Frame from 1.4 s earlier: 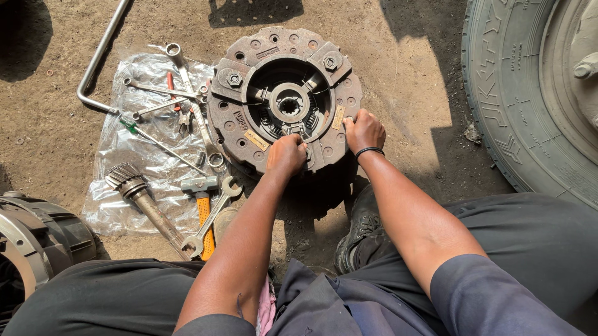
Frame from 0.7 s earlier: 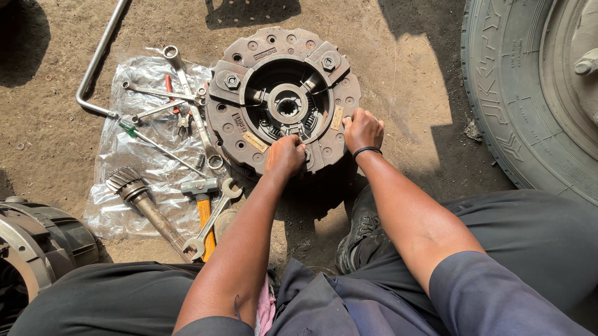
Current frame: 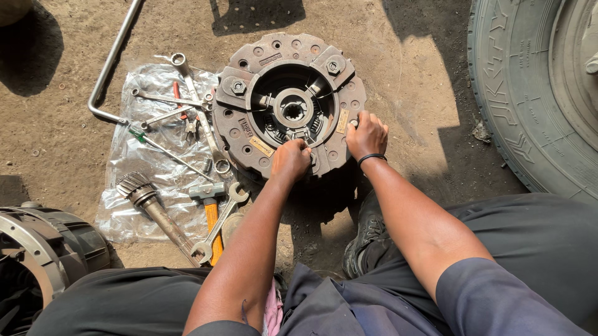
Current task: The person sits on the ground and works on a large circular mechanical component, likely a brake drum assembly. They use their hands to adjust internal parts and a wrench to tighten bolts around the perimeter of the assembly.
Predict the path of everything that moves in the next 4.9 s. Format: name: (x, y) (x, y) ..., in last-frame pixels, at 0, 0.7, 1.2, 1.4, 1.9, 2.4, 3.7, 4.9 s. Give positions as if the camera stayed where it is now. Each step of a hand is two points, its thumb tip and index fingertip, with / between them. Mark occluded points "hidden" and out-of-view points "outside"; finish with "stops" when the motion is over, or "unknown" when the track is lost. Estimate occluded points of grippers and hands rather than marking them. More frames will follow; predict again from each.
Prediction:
short steel bolt: hidden hidden hidden hidden (297, 141) (306, 144) (260, 152) (260, 150)
left hand: (310, 150)/(306, 149) (310, 150)/(306, 149) (311, 150)/(307, 149) (311, 151)/(307, 148) (295, 145)/(296, 143) (301, 149)/(303, 147) (260, 150)/(245, 159) (260, 149)/(247, 158)
right hand: (350, 125)/(359, 120) (352, 124)/(359, 125) (357, 124)/(358, 122) (358, 123)/(359, 121) (304, 134)/(301, 126) (312, 140)/(315, 137) (266, 156)/(261, 150) (264, 151)/(263, 148)

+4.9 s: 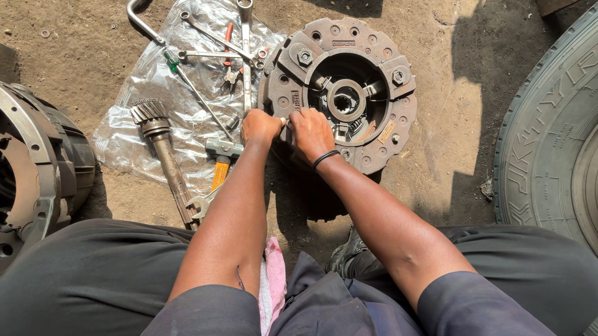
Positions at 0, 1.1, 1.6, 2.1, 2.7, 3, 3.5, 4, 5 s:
left hand: (286, 121)/(266, 124) (279, 124)/(267, 126) (279, 122)/(262, 126) (273, 123)/(264, 129) (271, 122)/(267, 128) (272, 121)/(266, 127) (273, 121)/(268, 128) stops

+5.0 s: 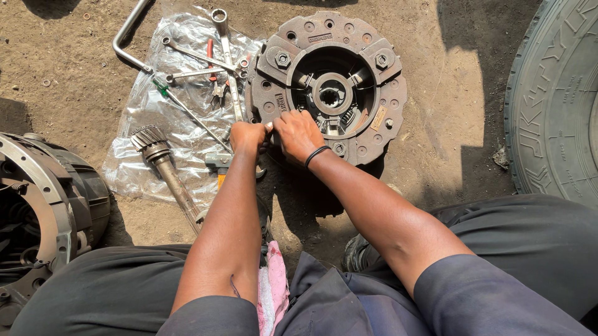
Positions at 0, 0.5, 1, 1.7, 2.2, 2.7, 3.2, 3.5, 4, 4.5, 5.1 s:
short steel bolt: hidden hidden hidden hidden hidden hidden (391, 116) (391, 113) (384, 112) (383, 119) (380, 122)
left hand: (269, 126)/(259, 136) (263, 130)/(260, 136) (266, 128)/(258, 135) (293, 116)/(293, 107) (319, 132)/(307, 107) (330, 139)/(323, 149) (288, 126)/(249, 117) (281, 129)/(253, 138) (280, 127)/(254, 136) (273, 125)/(249, 133) (287, 123)/(246, 124)
right hand: (281, 130)/(281, 128) (283, 128)/(281, 127) (281, 128)/(281, 128) (307, 140)/(312, 122) (318, 150)/(320, 129) (330, 150)/(330, 127) (388, 119)/(390, 110) (387, 115)/(392, 105) (382, 116)/(388, 106) (381, 121)/(385, 115) (379, 126)/(382, 119)

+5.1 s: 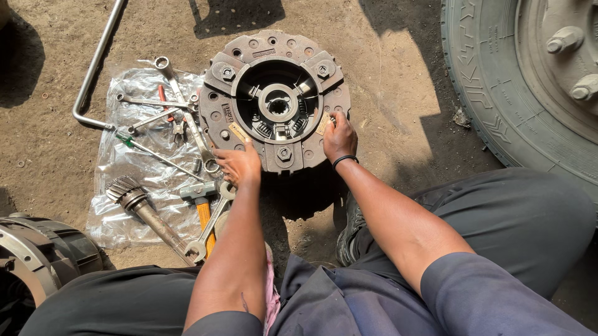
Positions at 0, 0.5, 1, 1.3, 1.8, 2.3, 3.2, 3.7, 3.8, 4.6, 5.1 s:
short steel bolt: (332, 119) (308, 85) (284, 46) (283, 47) (279, 48) stops
left hand: (249, 141)/(212, 152) (267, 108)/(233, 83) (272, 105)/(243, 77) stops
right hand: (331, 122)/(333, 115) (308, 92)/(311, 85) (286, 46)/(287, 41) (282, 47)/(283, 47) (283, 48)/(282, 45) (285, 51)/(282, 49) (285, 50)/(286, 49) (276, 49)/(284, 51) (275, 47)/(283, 49) stops

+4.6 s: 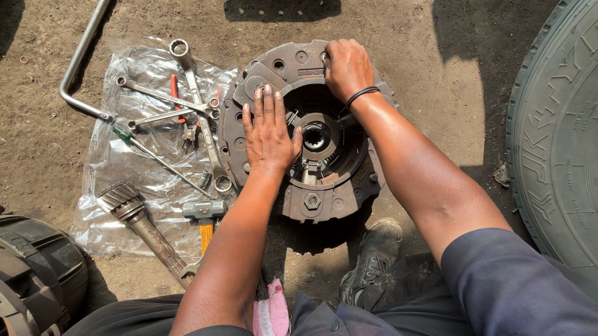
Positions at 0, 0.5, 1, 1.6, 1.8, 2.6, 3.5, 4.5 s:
left hand: (299, 128)/(275, 91) (296, 128)/(276, 92) (283, 129)/(274, 92) (285, 129)/(275, 92) (284, 128)/(275, 93) (286, 128)/(275, 92) stops

